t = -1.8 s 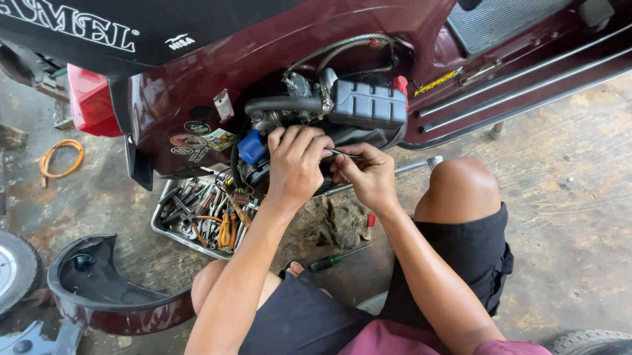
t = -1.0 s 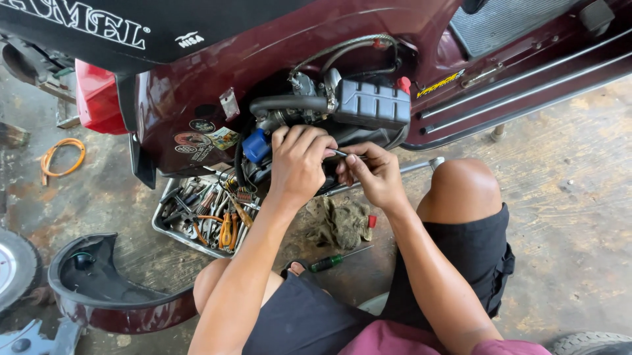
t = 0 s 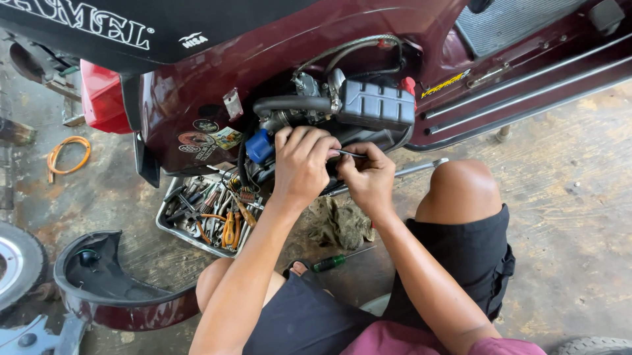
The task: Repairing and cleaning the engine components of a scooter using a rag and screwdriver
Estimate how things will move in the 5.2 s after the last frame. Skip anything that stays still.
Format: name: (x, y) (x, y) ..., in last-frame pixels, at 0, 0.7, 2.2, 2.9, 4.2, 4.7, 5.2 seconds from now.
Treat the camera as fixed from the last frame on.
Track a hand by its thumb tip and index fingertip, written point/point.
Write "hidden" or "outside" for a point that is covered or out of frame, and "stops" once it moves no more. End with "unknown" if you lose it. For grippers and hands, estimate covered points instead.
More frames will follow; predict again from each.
right hand: (347, 157)/(344, 152) (346, 157)/(341, 154) (347, 157)/(340, 151) (345, 150)/(339, 158) (355, 151)/(340, 156) (366, 143)/(341, 159) (362, 148)/(342, 157)

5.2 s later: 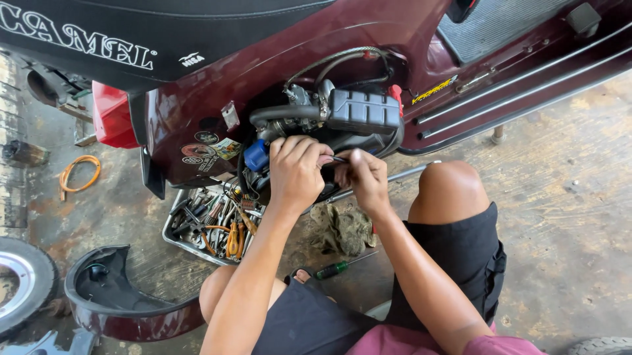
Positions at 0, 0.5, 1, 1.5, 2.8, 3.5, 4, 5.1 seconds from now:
left hand: (335, 151)/(329, 152) (334, 154)/(328, 153) (334, 152)/(328, 153) (336, 155)/(328, 155) (325, 155)/(323, 149) (237, 140)/(242, 128) (291, 150)/(293, 131) (244, 158)/(288, 180)
right hand: (356, 152)/(337, 162) (357, 152)/(336, 160) (355, 150)/(336, 160) (346, 150)/(336, 171) (398, 120)/(392, 130) (398, 153)/(389, 144) (383, 156)/(369, 148) (384, 160)/(369, 154)

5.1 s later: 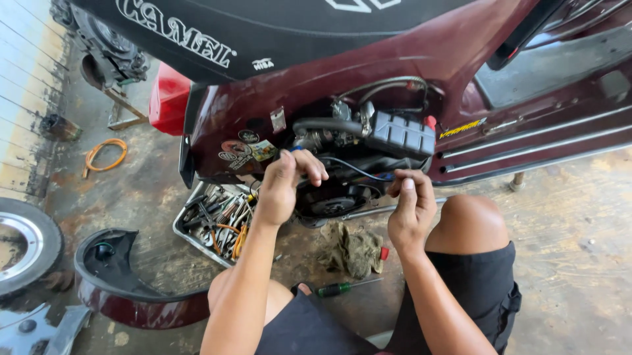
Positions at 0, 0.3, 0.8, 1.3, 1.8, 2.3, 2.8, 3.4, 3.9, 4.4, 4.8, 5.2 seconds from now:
left hand: (284, 152)/(318, 181) (322, 154)/(331, 156) (339, 167)/(335, 163) (340, 169)/(337, 160) (340, 170)/(337, 161) (342, 169)/(338, 161) (341, 171)/(338, 162) (341, 173)/(337, 164) (340, 175)/(336, 163) (315, 163)/(304, 149) (308, 173)/(296, 151) (309, 177)/(299, 149)
right hand: (409, 180)/(395, 173) (394, 175)/(382, 170) (381, 166)/(372, 163) (385, 176)/(374, 169) (388, 177)/(378, 170) (386, 177)/(376, 172) (390, 179)/(379, 172) (392, 179)/(381, 172) (400, 172)/(392, 161) (407, 168)/(399, 157) (406, 170)/(398, 159) (401, 171)/(393, 162)

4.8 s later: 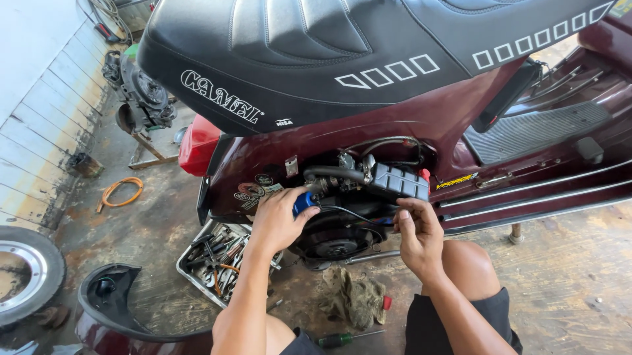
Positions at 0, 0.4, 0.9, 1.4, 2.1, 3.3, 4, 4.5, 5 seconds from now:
left hand: (317, 209)/(306, 189) (317, 213)/(309, 188) (316, 214)/(311, 185) (319, 215)/(317, 192) (323, 204)/(318, 196) stops

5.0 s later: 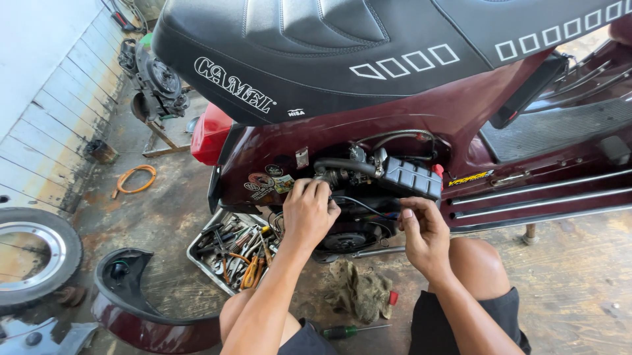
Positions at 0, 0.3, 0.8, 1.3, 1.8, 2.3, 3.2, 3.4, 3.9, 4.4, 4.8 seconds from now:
dirty olive rag: (358, 292) (358, 292) (358, 292) (358, 292) (358, 292) (358, 292) (358, 292) (358, 292) (358, 292) (358, 292) (344, 279)
left hand: (329, 202)/(327, 194) (330, 200)/(328, 194) (328, 205)/(327, 193) (325, 205)/(323, 195) (326, 205)/(324, 195) (326, 206)/(324, 197) (330, 209)/(327, 194) (327, 207)/(324, 192) (328, 202)/(319, 184) (321, 220)/(316, 206) (303, 259)/(302, 246)
right hand: (408, 210)/(401, 202) (408, 210)/(400, 204) (409, 210)/(402, 203) (406, 209)/(399, 202) (402, 210)/(396, 202) (403, 215)/(397, 207) (390, 223)/(385, 214) (382, 225)/(379, 215) (374, 226)/(371, 214) (343, 266)/(337, 258) (339, 295)/(334, 271)

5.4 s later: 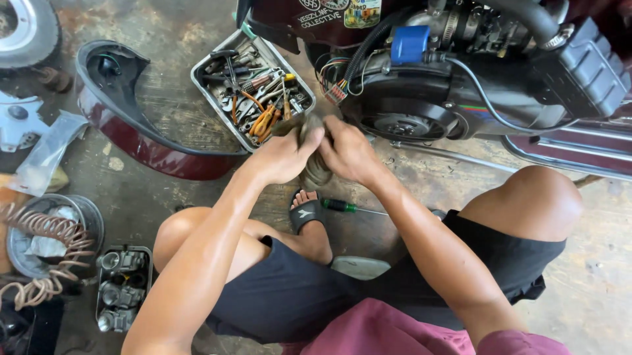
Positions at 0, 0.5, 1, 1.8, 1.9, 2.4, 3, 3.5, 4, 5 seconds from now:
dirty olive rag: (312, 146) (341, 158) (386, 179) (442, 186) (452, 182) (427, 190) (418, 182) (451, 145) (451, 146) (435, 162)
left hand: (328, 127)/(312, 137) (335, 112)/(340, 124) (417, 154)/(403, 150) (455, 156)/(439, 162) (461, 152)/(447, 159) (461, 173)/(445, 147) (451, 156)/(445, 141) (460, 113)/(452, 119) (453, 95)/(452, 106) (444, 157)/(418, 138)
right hand: (316, 137)/(321, 134) (369, 164)/(367, 140) (407, 188)/(413, 184) (471, 191)/(472, 163) (473, 194)/(474, 163) (434, 185)/(447, 155) (442, 177)/(444, 171) (437, 151)/(444, 158) (445, 142)/(489, 134) (473, 168)/(462, 151)

